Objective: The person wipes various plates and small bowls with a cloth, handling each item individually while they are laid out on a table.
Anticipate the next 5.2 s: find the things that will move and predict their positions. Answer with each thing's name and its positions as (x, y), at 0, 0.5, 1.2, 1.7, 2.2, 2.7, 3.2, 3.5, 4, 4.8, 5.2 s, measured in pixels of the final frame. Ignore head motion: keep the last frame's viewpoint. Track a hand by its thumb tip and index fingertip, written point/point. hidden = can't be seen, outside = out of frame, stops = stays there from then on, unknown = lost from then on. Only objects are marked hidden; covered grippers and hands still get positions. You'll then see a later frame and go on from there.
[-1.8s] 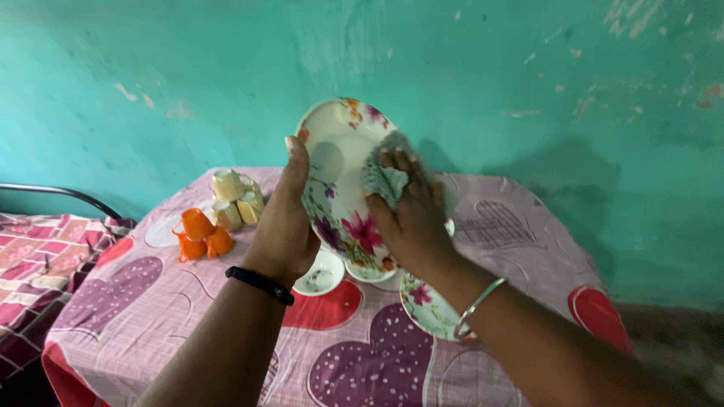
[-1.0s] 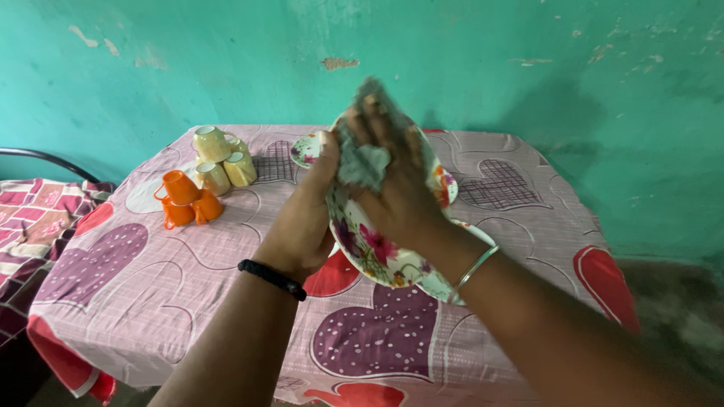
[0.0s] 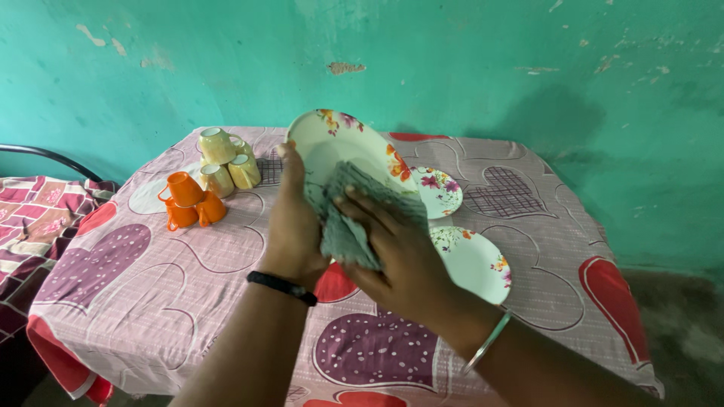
large floral dinner plate: (353, 184) (378, 188) (368, 214) (374, 202) (367, 219) (359, 283) (342, 290) (341, 290) (349, 300) stops
grey-green wiping cloth: (360, 217) (390, 220) (387, 217) (369, 213) (436, 206) (422, 271) (410, 285) (411, 286) (420, 294) (418, 286) (424, 292)
left hand: (282, 149)/(335, 140) (323, 147)/(356, 133) (297, 164)/(352, 167) (304, 162)/(356, 158) (299, 173)/(346, 172) (311, 261)/(313, 252) (299, 277)/(299, 262) (300, 278)/(303, 266) (308, 288)/(312, 275) (301, 288)/(304, 276) (301, 288)/(292, 274)
right hand: (348, 266)/(345, 205) (385, 269)/(374, 207) (383, 273)/(357, 221) (354, 254)/(351, 199) (423, 187)/(432, 158) (406, 259)/(411, 240) (393, 267)/(401, 248) (393, 269)/(402, 250) (401, 276)/(411, 256) (405, 268)/(413, 248) (413, 273)/(423, 254)

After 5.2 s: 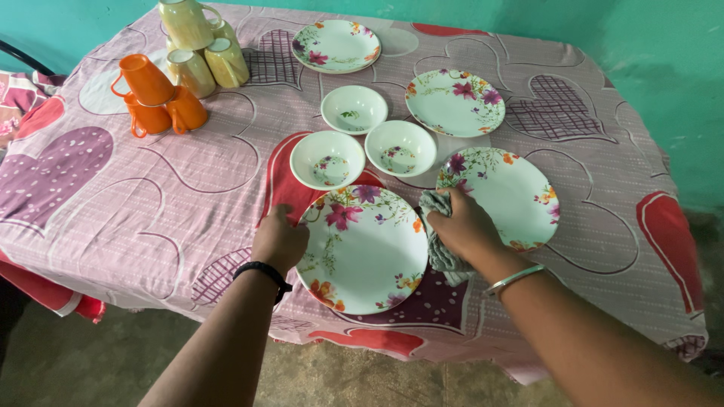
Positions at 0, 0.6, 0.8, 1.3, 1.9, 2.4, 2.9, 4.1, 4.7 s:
grey-green wiping cloth: (441, 235) (434, 233) (439, 233) (424, 209) (408, 204) (398, 201) (417, 193) (389, 135) (430, 135)
small white bowl with pink flowers: (327, 161) (327, 161) (327, 161) (327, 161) (327, 161) (324, 164) (330, 175) (335, 186) (335, 186)
small white bowl with pink flowers: (400, 148) (400, 148) (400, 148) (400, 148) (400, 148) (396, 150) (395, 158) (398, 176) (398, 176)
left hand: (300, 227)/(289, 210) (292, 232)/(287, 208) (300, 221)/(283, 210) (292, 188)/(261, 178) (292, 186)/(261, 175) (298, 174)/(293, 184) (307, 162)/(286, 159) (343, 161)/(351, 148) (339, 157)/(350, 147)
right hand: (431, 214)/(443, 192) (423, 214)/(435, 193) (426, 209)/(439, 187) (412, 185)/(424, 168) (397, 182)/(414, 160) (393, 169)/(407, 167) (399, 161)/(405, 164) (402, 142)/(379, 131) (382, 140)/(376, 139)

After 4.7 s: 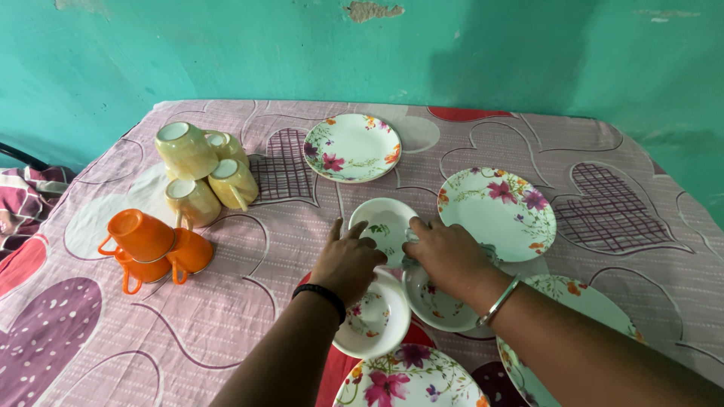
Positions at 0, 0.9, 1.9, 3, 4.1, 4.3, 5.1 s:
large floral dinner plate: (409, 384) (409, 384) (409, 384) (411, 394) (398, 367) stops
grey-green wiping cloth: (484, 253) (421, 218) (463, 294) outside (479, 282) (439, 235) (356, 136)
small white bowl with pink flowers: (372, 317) (370, 288) (366, 279) (373, 280) stops
small white bowl with pink flowers: (443, 298) (441, 275) (438, 262) (444, 272) stops
small white bowl with green sprig: (384, 230) (385, 212) (388, 218) stops
left hand: (373, 279)/(384, 263) (365, 245)/(380, 237) (364, 321)/(349, 285) (352, 399)/(335, 374) (369, 283)/(344, 262) (387, 232)/(375, 240) (297, 93)/(355, 117)
right hand: (424, 258)/(416, 255) (429, 234)/(414, 225) (453, 301)/(466, 253) (486, 390)/(498, 345) (454, 271)/(446, 232) (428, 198)/(426, 178) (333, 157)/(331, 147)

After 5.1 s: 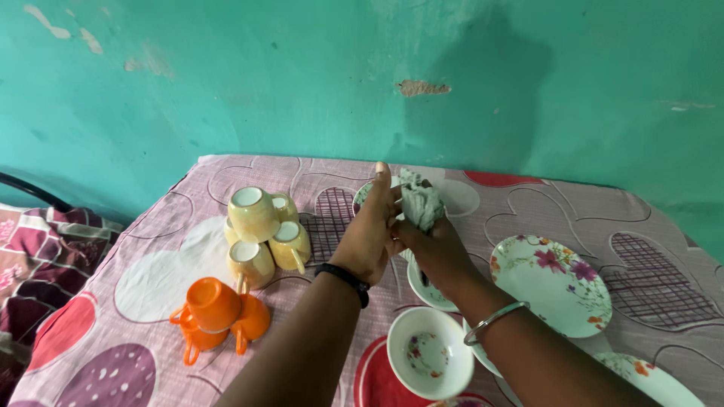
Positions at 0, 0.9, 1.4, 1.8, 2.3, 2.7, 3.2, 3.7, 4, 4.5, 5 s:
grey-green wiping cloth: (420, 205) (432, 206) (435, 211) (425, 195) (409, 185) (476, 148) (527, 247) (503, 220) (476, 270) (453, 185) (432, 246)
smaller floral plate: (364, 198) (399, 221) (394, 226) (387, 227) (421, 176) (423, 141) (404, 148) (411, 129) (396, 169) (397, 170) (381, 171)
left hand: (379, 171)/(420, 188) (378, 241)/(364, 237) (368, 240)/(352, 236) (357, 220)/(364, 225) (361, 146)/(396, 148) (374, 108)/(417, 93) (428, 126)/(416, 113) (451, 135)/(404, 100) (264, 174)/(382, 123) (266, 180)/(373, 118) (289, 205)/(339, 137)
right hand: (399, 225)/(393, 213) (436, 215)/(435, 194) (438, 218)/(439, 198) (431, 206)/(433, 185) (399, 230)/(384, 176) (445, 186)/(454, 126) (540, 299)/(526, 213) (503, 291)/(490, 195) (475, 363)/(458, 281) (424, 266)/(412, 183) (442, 324)/(416, 268)

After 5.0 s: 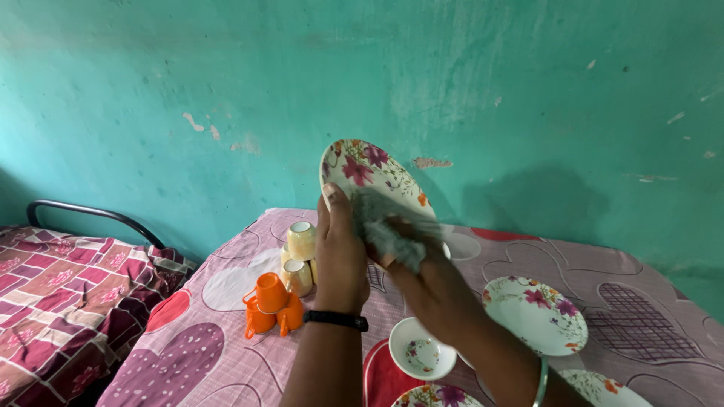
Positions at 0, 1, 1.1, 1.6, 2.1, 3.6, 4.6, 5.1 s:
grey-green wiping cloth: (393, 228) (412, 241) (434, 216) (421, 260) (520, 241) (419, 260) (485, 190) (492, 193)
smaller floral plate: (379, 201) (433, 251) (436, 257) (399, 223) (430, 224) (416, 238) (455, 246) (458, 248)
left hand: (325, 188)/(348, 172) (372, 210)/(407, 214) (383, 216)/(395, 212) (359, 197)/(380, 192) (356, 222)/(375, 210) (358, 218)/(388, 216) (421, 219)/(447, 227) (436, 229)/(459, 238)
right hand: (396, 268)/(385, 242) (406, 280)/(396, 234) (419, 248)/(421, 203) (434, 291)/(428, 252) (510, 224)/(483, 222) (417, 303)/(418, 251) (477, 211)/(482, 172) (497, 176)/(484, 165)

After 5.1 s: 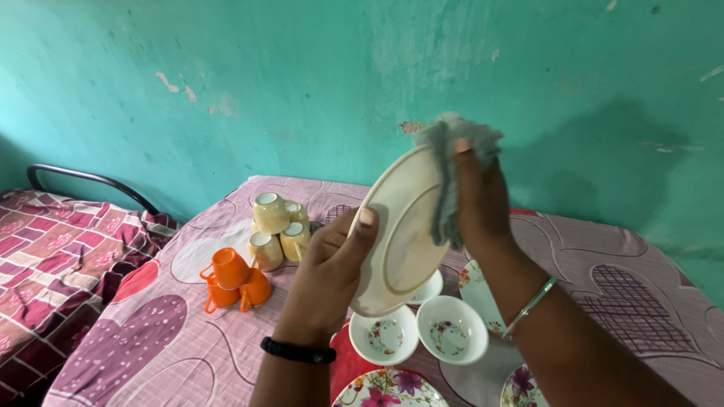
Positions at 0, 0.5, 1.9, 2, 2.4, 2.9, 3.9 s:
grey-green wiping cloth: (456, 164) (449, 164) (398, 156) (418, 154) (413, 158) (461, 175) (318, 180)
smaller floral plate: (404, 230) (405, 233) (392, 238) (384, 217) (381, 220) (360, 220) (307, 211)
left hand: (367, 210)/(402, 220) (377, 224)/(407, 221) (345, 212)/(381, 200) (316, 200)/(362, 189) (321, 205)/(369, 196) (254, 230)/(299, 232) (247, 187)/(284, 179)
right hand: (459, 143)/(451, 129) (452, 146)/(445, 135) (401, 143)/(402, 110) (404, 149)/(407, 118) (398, 167)/(407, 139) (468, 164)/(458, 154) (296, 212)/(309, 158)

